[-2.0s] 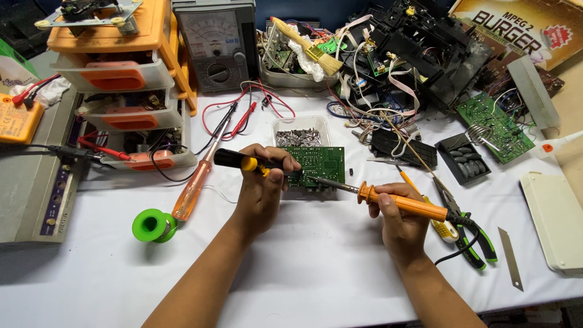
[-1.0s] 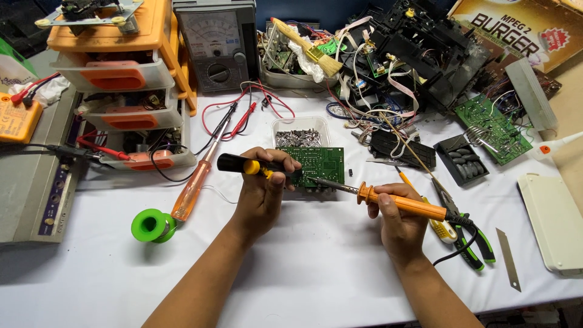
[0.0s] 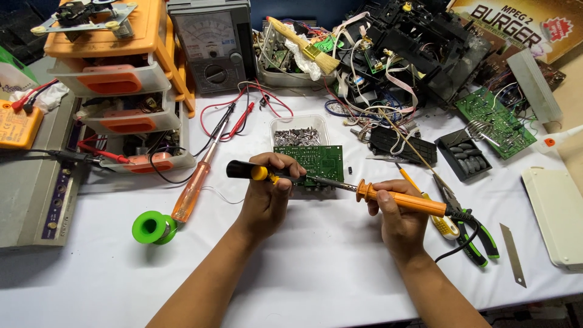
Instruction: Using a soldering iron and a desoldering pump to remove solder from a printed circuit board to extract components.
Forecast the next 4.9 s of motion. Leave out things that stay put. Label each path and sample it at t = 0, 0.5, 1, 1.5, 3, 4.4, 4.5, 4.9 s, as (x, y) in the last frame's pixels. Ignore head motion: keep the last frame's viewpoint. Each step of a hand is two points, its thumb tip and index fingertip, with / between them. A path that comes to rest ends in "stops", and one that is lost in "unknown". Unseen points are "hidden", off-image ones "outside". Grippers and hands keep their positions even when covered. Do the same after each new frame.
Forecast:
black and yellow desoldering pump: (264, 174) (245, 156) (246, 107) (258, 106) (250, 162) (246, 165) stops
left hand: (283, 181)/(282, 167) (247, 165)/(263, 150) (183, 99)/(256, 107) (247, 97)/(261, 92) (258, 168)/(264, 151) (254, 175)/(259, 154) (256, 174)/(259, 152) (258, 174)/(264, 154)

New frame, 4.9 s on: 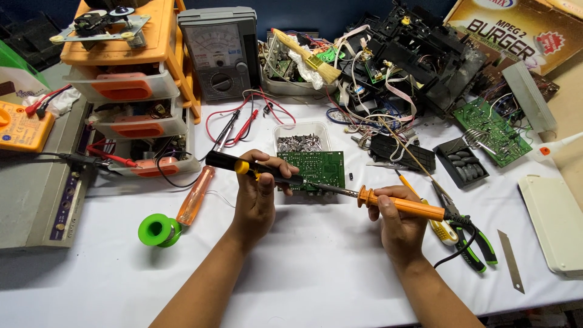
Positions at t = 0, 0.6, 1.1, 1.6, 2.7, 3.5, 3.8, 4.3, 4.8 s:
orange soldering iron: (385, 201) (385, 201) (385, 200) (385, 200) (405, 200) (428, 193) (573, 205) outside (554, 151)
black and yellow desoldering pump: (253, 169) (255, 171) (259, 173) (262, 174) (271, 99) (242, 90) (198, 118) (170, 174) (186, 175)
left hand: (263, 178)/(268, 158) (265, 179)/(271, 165) (271, 181)/(275, 167) (274, 181)/(277, 169) (232, 82)/(269, 111) (247, 95)/(246, 89) (189, 125)/(196, 115) (163, 173)/(168, 165) (187, 174)/(186, 168)
right hand: (385, 197)/(376, 194) (386, 196)/(377, 195) (385, 197)/(377, 194) (385, 197)/(376, 194) (399, 197)/(393, 196) (425, 191)/(420, 187) outside/(573, 207) outside (551, 139)/(553, 143)

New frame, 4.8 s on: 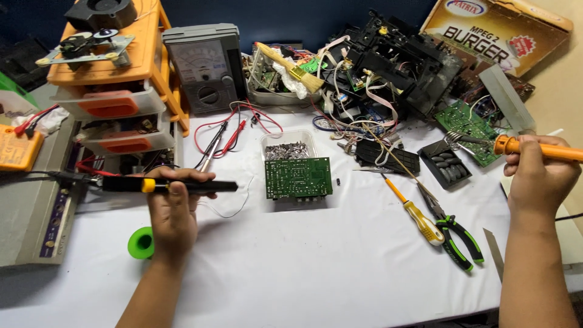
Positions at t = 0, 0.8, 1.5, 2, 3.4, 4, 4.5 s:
orange soldering iron: (528, 149) (511, 156) stops
black and yellow desoldering pump: (169, 186) (219, 196) (220, 177) stops
small green circuit board: (298, 178) (298, 178) (296, 176) (306, 167) (294, 182) stops
left hand: (175, 185)/(175, 179) (226, 205)/(239, 197) (264, 252)/(246, 209) (267, 229)/(255, 195) (282, 198)/(287, 195) stops
right hand: (526, 137)/(528, 141) (447, 205)/(461, 201) (302, 205)/(295, 157) (300, 202)/(308, 146) (286, 216)/(306, 158) stops

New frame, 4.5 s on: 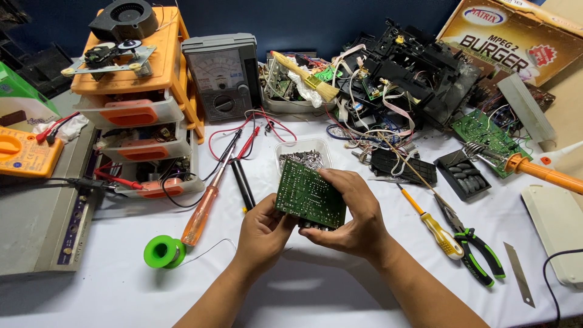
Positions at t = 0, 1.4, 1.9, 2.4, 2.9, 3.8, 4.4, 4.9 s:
small green circuit board: (311, 195) (314, 203) (314, 203) (327, 201) (337, 178) (387, 159) (320, 192) (315, 196)
left hand: (298, 211)/(302, 207) (301, 224)/(300, 218) (300, 227)/(303, 218) (294, 209)/(295, 208) (285, 210)/(286, 205) (343, 202)/(353, 195) (313, 212)/(316, 206) (307, 211)/(305, 216)
right hand: (300, 230)/(322, 173) (304, 238)/(327, 181) (305, 238)/(328, 182) (312, 239)/(343, 179) (327, 217)/(354, 159) (393, 191)/(400, 143) (311, 235)/(338, 169) (303, 230)/(328, 178)

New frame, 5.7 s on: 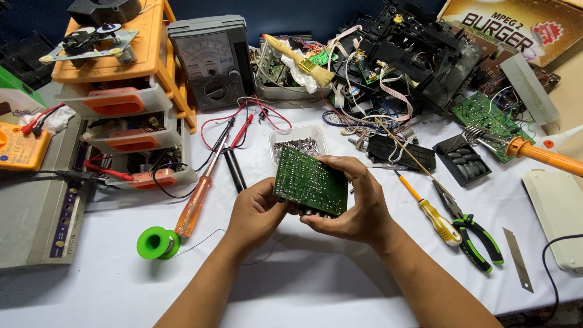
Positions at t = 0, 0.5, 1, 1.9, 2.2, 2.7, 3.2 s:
small green circuit board: (311, 182) (380, 137) (363, 146) (308, 188) stops
left hand: (297, 195)/(297, 200) (301, 197)/(302, 192) (339, 195)/(339, 188) (308, 207)/(311, 208) (304, 206)/(306, 208) (305, 205)/(306, 206) (300, 201)/(303, 205)
right hand: (303, 218)/(331, 161) (374, 171)/(406, 125) (355, 183)/(392, 130) (299, 226)/(324, 165) (297, 220)/(320, 165) (300, 219)/(323, 166) (301, 223)/(327, 168)

